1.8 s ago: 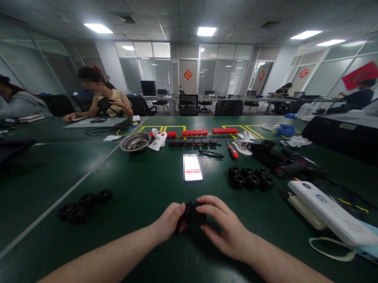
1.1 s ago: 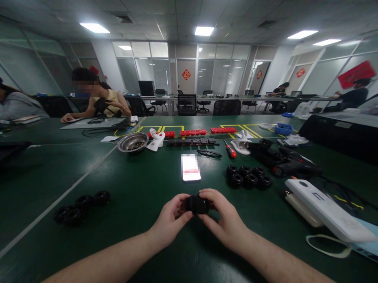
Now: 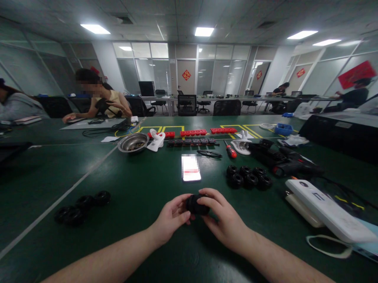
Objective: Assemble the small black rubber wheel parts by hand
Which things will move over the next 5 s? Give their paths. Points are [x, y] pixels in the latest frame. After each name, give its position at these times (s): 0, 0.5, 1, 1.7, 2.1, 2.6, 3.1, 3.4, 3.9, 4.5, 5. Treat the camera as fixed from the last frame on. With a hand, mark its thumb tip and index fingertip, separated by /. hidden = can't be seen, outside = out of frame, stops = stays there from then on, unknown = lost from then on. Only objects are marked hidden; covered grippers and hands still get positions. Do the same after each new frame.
black wheel part assembly: [197, 205] [195, 215] [196, 210] [192, 215] [197, 209] [191, 212] [193, 210] [197, 202] [193, 215] [196, 205] [197, 207]
left hand: [191, 209]/[193, 198] [186, 201]/[187, 223] [187, 200]/[187, 204] [186, 198]/[185, 220] [193, 212]/[192, 205] [184, 197]/[185, 218] [184, 196]/[187, 201] [192, 211]/[190, 191] [186, 199]/[187, 204] [190, 209]/[191, 196] [192, 210]/[193, 201]
right hand: [208, 215]/[195, 204] [203, 228]/[198, 204] [196, 224]/[196, 204] [205, 223]/[187, 210] [199, 207]/[201, 213] [204, 219]/[188, 208] [204, 216]/[194, 200] [203, 213]/[200, 193] [205, 223]/[192, 209] [200, 216]/[199, 200] [201, 202]/[197, 202]

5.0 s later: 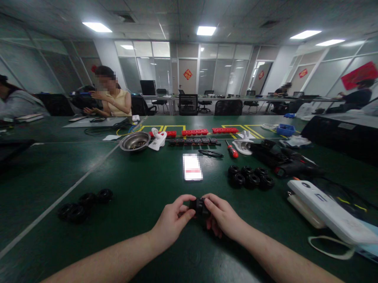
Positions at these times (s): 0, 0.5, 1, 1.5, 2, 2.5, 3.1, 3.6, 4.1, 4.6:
left hand: [194, 209]/[195, 200] [194, 210]/[193, 194] [193, 209]/[193, 202] [194, 212]/[196, 196] [192, 205]/[194, 197] [192, 201]/[192, 198] [197, 210]/[197, 198] [192, 204]/[192, 194] [192, 201]/[192, 195] [192, 200]/[192, 194]
right hand: [203, 201]/[199, 201] [208, 213]/[203, 194] [206, 214]/[200, 198] [206, 203]/[203, 187] [204, 212]/[202, 186] [206, 210]/[207, 182] [210, 194]/[209, 182] [202, 204]/[203, 193] [203, 212]/[201, 189] [206, 208]/[207, 181]

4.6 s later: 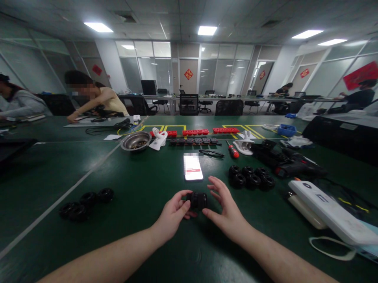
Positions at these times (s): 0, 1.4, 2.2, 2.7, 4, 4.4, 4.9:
black wheel part assembly: [197, 201] [196, 208] [196, 211] [198, 207] [195, 219] [197, 207] [198, 209]
left hand: [193, 200]/[192, 194] [196, 214]/[191, 190] [189, 197]/[192, 215] [199, 219]/[196, 200] [192, 203]/[188, 217] [191, 204]/[192, 198] [198, 217]/[193, 210]
right hand: [206, 208]/[208, 181] [208, 216]/[199, 202] [207, 219]/[198, 203] [203, 204]/[203, 209] [205, 224]/[193, 208] [202, 219]/[198, 197] [199, 225]/[198, 201]

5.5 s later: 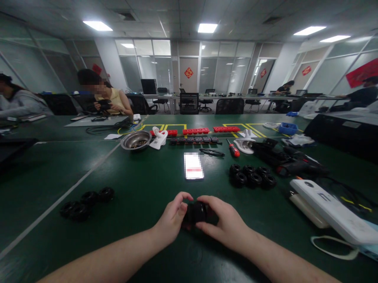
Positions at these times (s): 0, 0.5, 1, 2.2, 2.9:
black wheel part assembly: [196, 214] [201, 210] [197, 214] [200, 209] [198, 206]
left hand: [187, 204]/[193, 201] [203, 223]/[197, 211] [190, 207]/[195, 219] [197, 219]/[196, 203] [191, 201]/[192, 198]
right hand: [201, 223]/[197, 201] [202, 209]/[205, 211] [206, 221]/[195, 208] [204, 204]/[202, 207] [204, 217]/[199, 195]

